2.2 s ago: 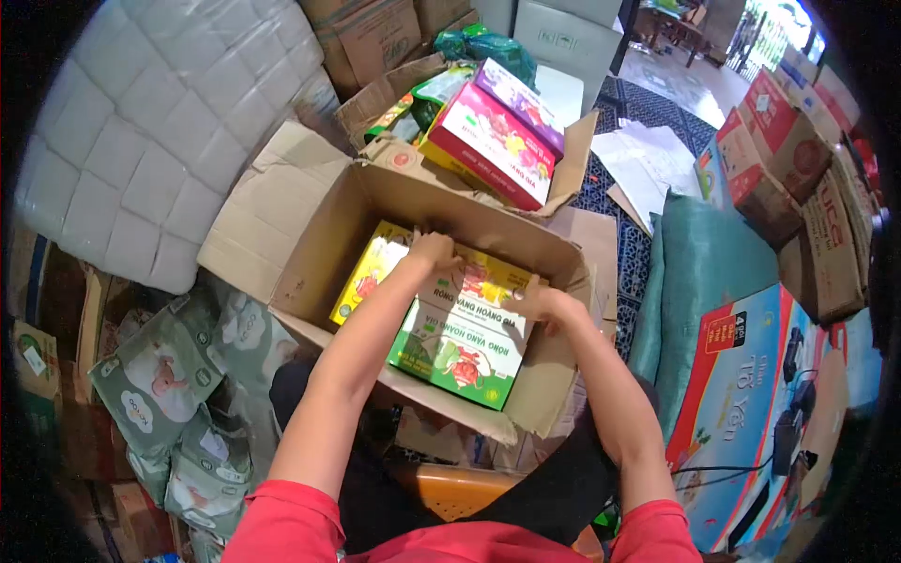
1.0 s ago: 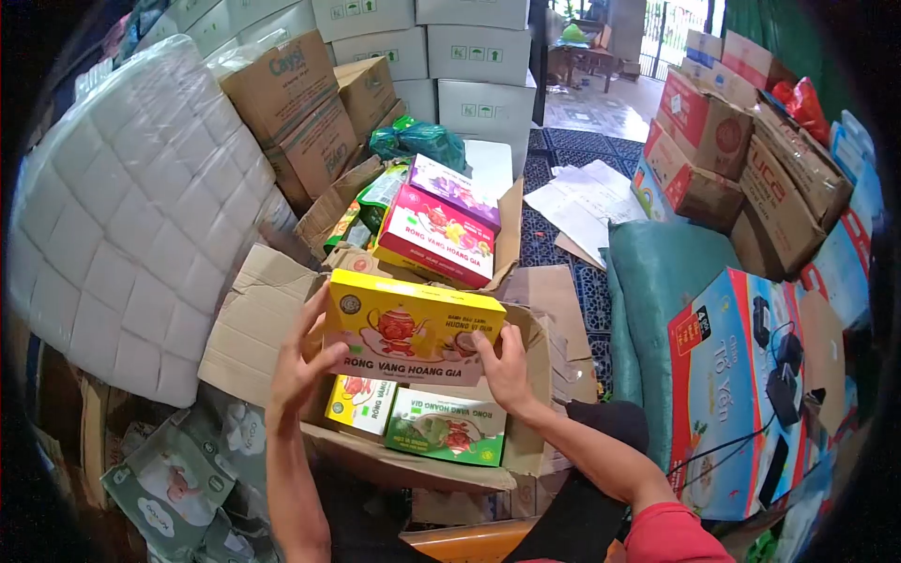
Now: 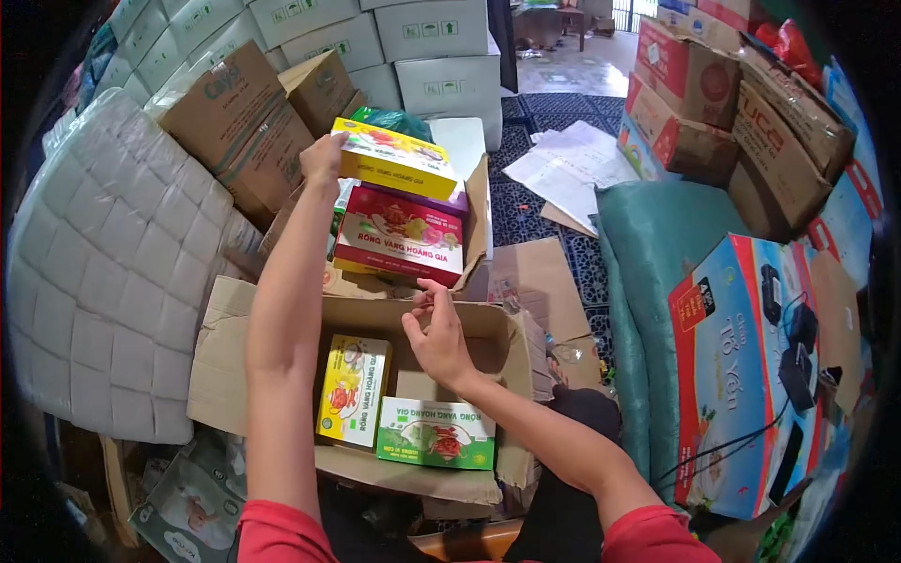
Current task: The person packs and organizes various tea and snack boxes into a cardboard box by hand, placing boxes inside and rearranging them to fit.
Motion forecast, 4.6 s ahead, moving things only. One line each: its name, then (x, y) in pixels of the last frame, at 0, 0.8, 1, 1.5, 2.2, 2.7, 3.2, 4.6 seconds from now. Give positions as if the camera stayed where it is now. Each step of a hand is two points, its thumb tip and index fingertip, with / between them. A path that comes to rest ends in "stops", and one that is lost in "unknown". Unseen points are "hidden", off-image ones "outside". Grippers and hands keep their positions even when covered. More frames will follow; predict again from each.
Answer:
yellow and white snack box: (394, 156) (427, 178) stops
green and white snack box: (436, 434) (436, 434) (435, 436) (439, 429) (427, 410) (338, 328) (401, 226) (404, 232)
yellow and white snack box: (353, 390) (353, 390) (353, 390) (353, 390) (353, 390) (353, 390) (353, 390) (368, 407)
left hand: (343, 133)/(345, 138) (382, 170)/(365, 163) (333, 315)/(328, 306) (371, 425)/(376, 416) (377, 411)/(362, 411) (274, 361)/(260, 337) (361, 219)/(334, 207) (365, 406)/(352, 369)
right hand: (408, 316)/(423, 284) (419, 366)/(417, 348) (424, 400)/(424, 385) (465, 419)/(480, 387) (448, 386)/(481, 376) (437, 305)/(438, 287) (432, 301)/(441, 285) (423, 396)/(440, 362)

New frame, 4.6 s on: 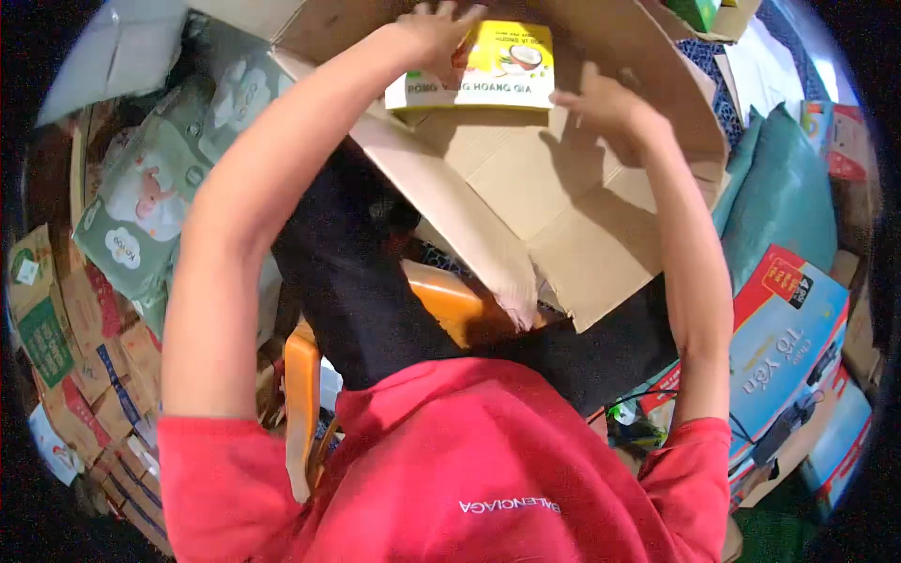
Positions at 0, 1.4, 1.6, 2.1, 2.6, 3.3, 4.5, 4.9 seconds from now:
yellow and white snack box: (472, 66) (440, 46) (461, 53) (471, 47) outside (532, 20) outside hidden
left hand: (461, 65)/(471, 13) (525, 149)/(510, 123) (473, 7)/outside (440, 37)/(418, 36) outside outside outside unknown
right hand: (556, 97)/(590, 77) (577, 81)/(592, 58) (558, 73)/(581, 53) (507, 72)/(539, 54) (605, 41)/(639, 46) (581, 98)/(573, 89) (623, 61)/(621, 61) (764, 7)/(760, 4)

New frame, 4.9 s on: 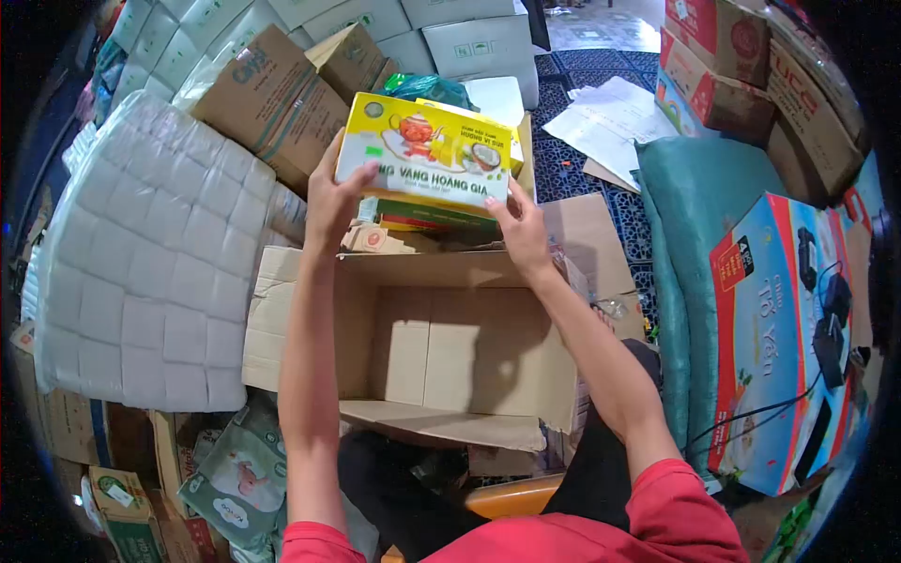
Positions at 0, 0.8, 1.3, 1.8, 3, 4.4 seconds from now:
yellow and white snack box: (427, 152) (433, 177) (434, 228) stops
left hand: (374, 164)/(356, 133) (384, 426)/(390, 406) (307, 541)/outside outside/(415, 559) outside outside
right hand: (486, 199)/(496, 182) (515, 204)/(540, 190) (543, 193)/(561, 179) (555, 199)/(577, 185) (561, 198)/(584, 184) (563, 196)/(588, 185)

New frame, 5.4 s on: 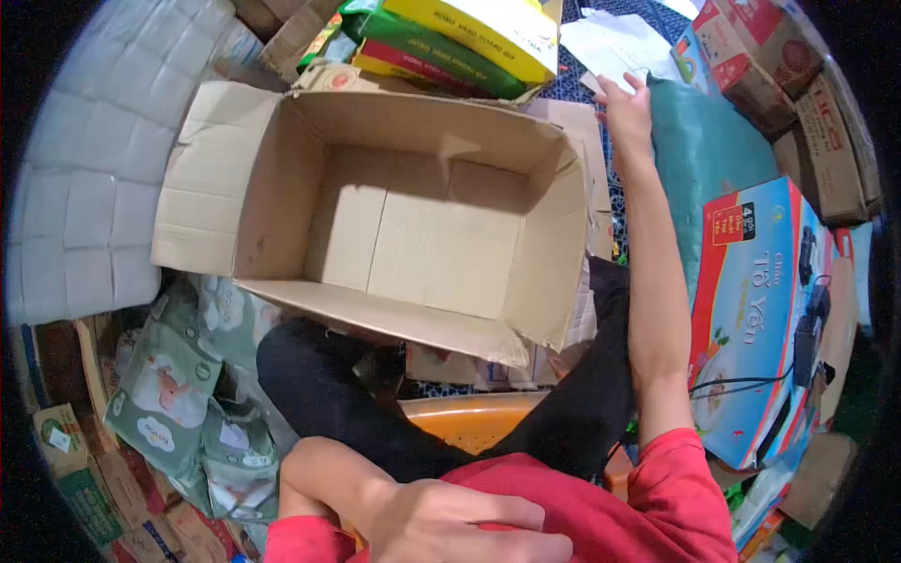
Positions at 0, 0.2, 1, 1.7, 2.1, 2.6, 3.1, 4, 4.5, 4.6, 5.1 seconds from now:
yellow and white snack box: (476, 28) (476, 28) (476, 28) (476, 28) (476, 28) (476, 28) outside (338, 161) (437, 192) (455, 187) (458, 192)
left hand: outside outside/(632, 550) (534, 539)/(559, 507) (583, 455)/(631, 415) (599, 505)/(659, 476) outside/(572, 558) (401, 14)/outside (220, 215)/(205, 175) (381, 163)/(375, 186) (395, 161)/(395, 181) (399, 178)/(392, 186)
right hand: (597, 76)/(621, 79) (600, 77)/(625, 80) (590, 74)/(610, 74) (592, 77)/(610, 73) (593, 78)/(605, 74) (569, 78)/(579, 73) (552, 55)/(552, 65) (455, 125)/(458, 132) (469, 173)/(463, 190) (478, 172)/(480, 187) (490, 165)/(486, 174)

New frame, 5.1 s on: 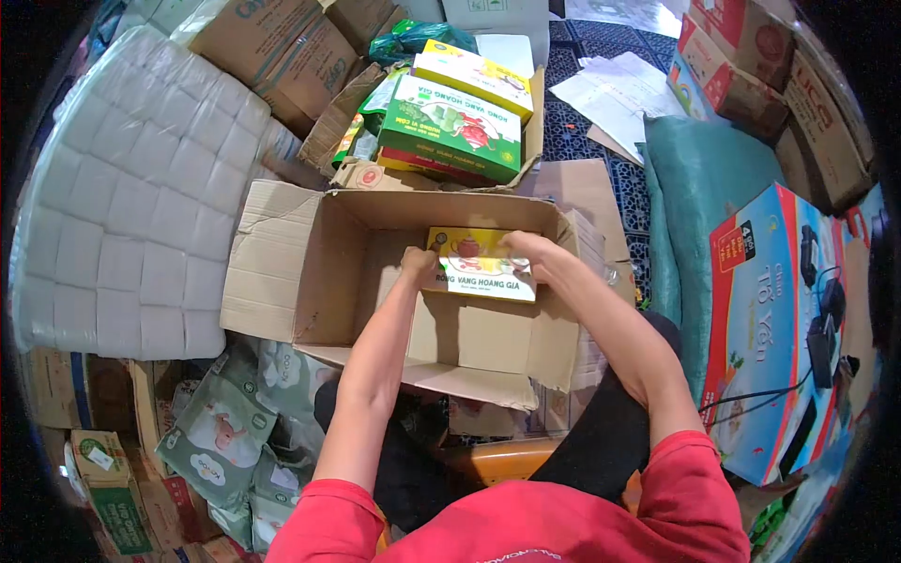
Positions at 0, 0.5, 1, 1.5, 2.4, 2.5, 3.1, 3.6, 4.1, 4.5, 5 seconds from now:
green and white snack box: (452, 127) (452, 127) (452, 127) (452, 127) (452, 127) (452, 127) (452, 127) (445, 126) (453, 120) (390, 153) (436, 331)
left hand: (431, 255)/(426, 262) (443, 249)/(425, 244) (548, 513)/(565, 502) (543, 488)/(557, 478) (539, 475)/(551, 465) (539, 475)/(551, 464) (540, 467)/(550, 455) (464, 342)/(465, 342) (405, 112)/(383, 113) (324, 196)/(299, 169) (394, 307)/(382, 324)
right hand: (498, 241)/(498, 249) (455, 230)/(450, 222) outside/(532, 560) outside/(466, 549) (370, 435)/(427, 479) (438, 407)/(456, 468) (361, 368)/(370, 359) (490, 172)/(508, 150) (491, 172)/(518, 143) (481, 132)/(501, 112) (468, 322)/(478, 322)

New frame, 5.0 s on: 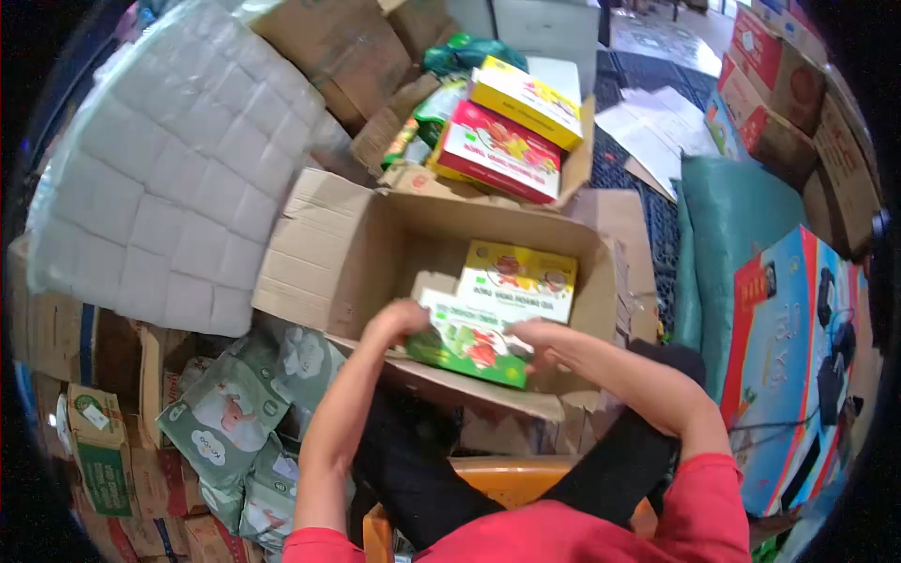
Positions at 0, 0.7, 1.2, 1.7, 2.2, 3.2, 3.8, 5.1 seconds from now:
green and white snack box: (470, 339) (511, 344) (512, 349) (514, 338) stops
red and white snack box: (501, 152) (501, 152) (501, 152) (504, 149) (486, 148) (418, 293) (430, 301) (448, 299)
left hand: (430, 311)/(415, 327) (483, 350)/(460, 349) (470, 324)/(453, 317) (454, 146)/(429, 145) (438, 139)/(424, 138) (405, 235)/(409, 230) (425, 259)/(395, 241) (493, 85)/(462, 89)
right hand: (502, 333)/(510, 335) (496, 375)/(511, 359) (494, 350)/(502, 336) (488, 179)/(499, 171) (499, 182)/(516, 167) (433, 314)/(432, 327) (429, 296)/(435, 297) (565, 139)/(555, 162)

